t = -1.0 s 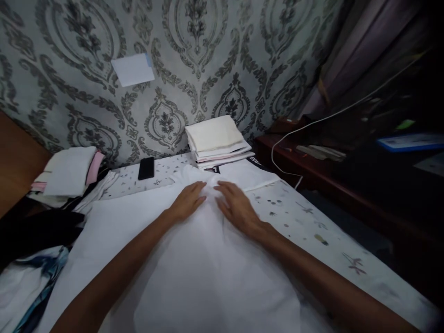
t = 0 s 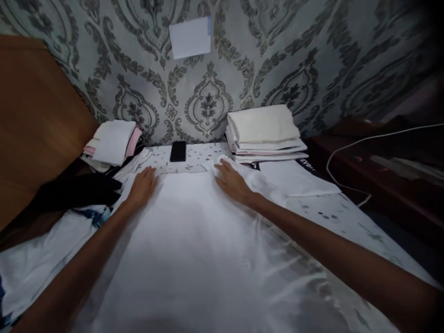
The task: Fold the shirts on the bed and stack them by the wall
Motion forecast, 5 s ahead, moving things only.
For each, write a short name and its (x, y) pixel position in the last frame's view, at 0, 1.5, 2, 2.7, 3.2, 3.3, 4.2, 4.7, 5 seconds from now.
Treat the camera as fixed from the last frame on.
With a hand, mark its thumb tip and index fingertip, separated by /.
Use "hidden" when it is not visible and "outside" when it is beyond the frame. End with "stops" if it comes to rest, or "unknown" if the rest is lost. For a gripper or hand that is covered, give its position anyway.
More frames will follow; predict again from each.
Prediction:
white short-sleeved shirt: (191, 236) (195, 267) (195, 275) (195, 264) (198, 262) (199, 267) (201, 261) (200, 259) (206, 259)
left hand: (158, 180)/(158, 172) (122, 206)/(127, 206) (119, 221)/(127, 217) (148, 196)/(147, 202) (172, 205)/(173, 198) (210, 231)/(210, 219) (270, 269)/(274, 275) (272, 272)/(275, 279) (284, 289)/(287, 294)
right hand: (218, 179)/(215, 168) (277, 220)/(271, 220) (292, 233)/(280, 229) (286, 197)/(282, 198) (283, 189)/(279, 186) (281, 190)/(275, 189) (285, 193)/(282, 191) (279, 189)/(280, 190) (285, 192)/(279, 189)

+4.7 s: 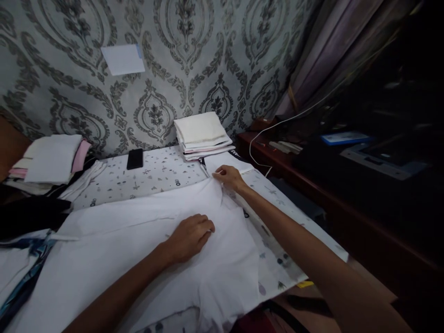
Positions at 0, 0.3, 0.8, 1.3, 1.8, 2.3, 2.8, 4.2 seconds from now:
white short-sleeved shirt: (160, 245) (165, 243) (161, 251) (152, 255) (161, 252) (166, 238) (158, 239) (167, 240)
left hand: (208, 231)/(212, 236) (214, 239)/(217, 242) (133, 223)/(141, 218) (65, 235)/(74, 237) (73, 219)/(73, 218) (72, 211)/(81, 206) (100, 235)/(111, 226) (108, 209)/(102, 200)
right hand: (215, 174)/(217, 174) (220, 175)/(217, 174) (176, 215)/(171, 213) (170, 207)/(168, 211) (195, 183)/(200, 184) (200, 174)/(205, 175) (176, 206)/(172, 202) (144, 223)/(138, 214)

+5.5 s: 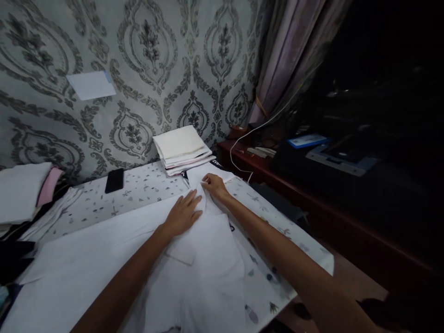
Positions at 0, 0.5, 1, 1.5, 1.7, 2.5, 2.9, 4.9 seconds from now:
white short-sleeved shirt: (149, 264) (150, 268) (148, 270) (147, 272) (144, 271) (137, 285) (138, 278) (149, 240)
left hand: (200, 210)/(201, 198) (201, 212)/(202, 199) (202, 211)/(203, 200) (202, 212)/(203, 200) (202, 212)/(203, 200) outside/(211, 319) outside (22, 290)/(21, 285)
right hand: (203, 184)/(203, 182) (203, 185)/(202, 188) (200, 182)/(201, 186) (204, 182)/(203, 184) (203, 182)/(201, 183) (247, 261)/(236, 257) outside/(217, 330) unknown

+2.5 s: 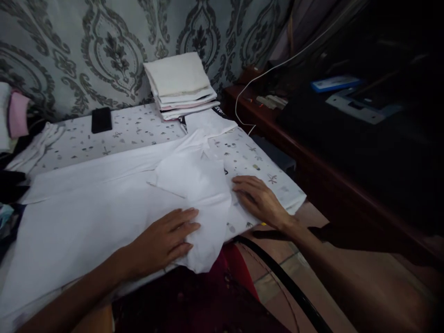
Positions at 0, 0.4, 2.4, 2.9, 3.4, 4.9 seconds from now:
white short-sleeved shirt: (139, 205) (139, 202) (147, 178) (139, 180) (140, 176) (143, 179)
left hand: (190, 244)/(203, 228) (99, 262)/(105, 242) (29, 205)/(28, 203) (33, 208)/(25, 216) (73, 190)/(70, 175) (168, 138)/(167, 141)
right hand: (239, 194)/(229, 191) (226, 239)/(207, 234) unknown

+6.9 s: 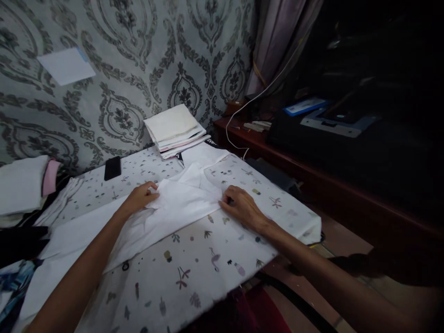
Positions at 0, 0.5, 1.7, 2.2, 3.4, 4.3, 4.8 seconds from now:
white short-sleeved shirt: (139, 224) (141, 223) (142, 219) (135, 221) (137, 220) (137, 223) (153, 212)
left hand: (159, 192)/(157, 191) (174, 203)/(174, 188) (98, 248)/(105, 241) (85, 245)/(85, 246) (74, 250)/(76, 236) (60, 241)/(51, 248) (87, 205)/(90, 207)
right hand: (223, 201)/(227, 205) (226, 202)/(228, 205) (162, 200)/(153, 192) (150, 205)/(148, 200) (150, 205)/(149, 200) (57, 262)/(56, 257) (111, 204)/(93, 212)

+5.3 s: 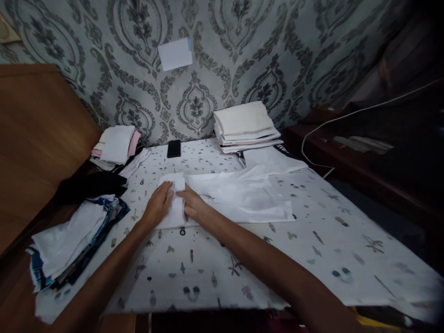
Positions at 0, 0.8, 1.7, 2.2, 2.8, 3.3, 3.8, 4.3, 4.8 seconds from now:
left hand: (172, 192)/(174, 184) (202, 195)/(200, 185) (176, 175)/(175, 176) (178, 173)/(178, 175) (173, 228)/(172, 223) (177, 224)/(175, 223) (168, 222)/(170, 221) (158, 228)/(165, 220) (204, 183)/(206, 174)
right hand: (173, 189)/(173, 178) (197, 185)/(196, 176) (190, 190)/(194, 180) (190, 190)/(193, 180) (187, 196)/(186, 189) (195, 221)/(185, 217) (196, 222)/(184, 217) (196, 222)/(185, 219) (210, 208)/(202, 208)

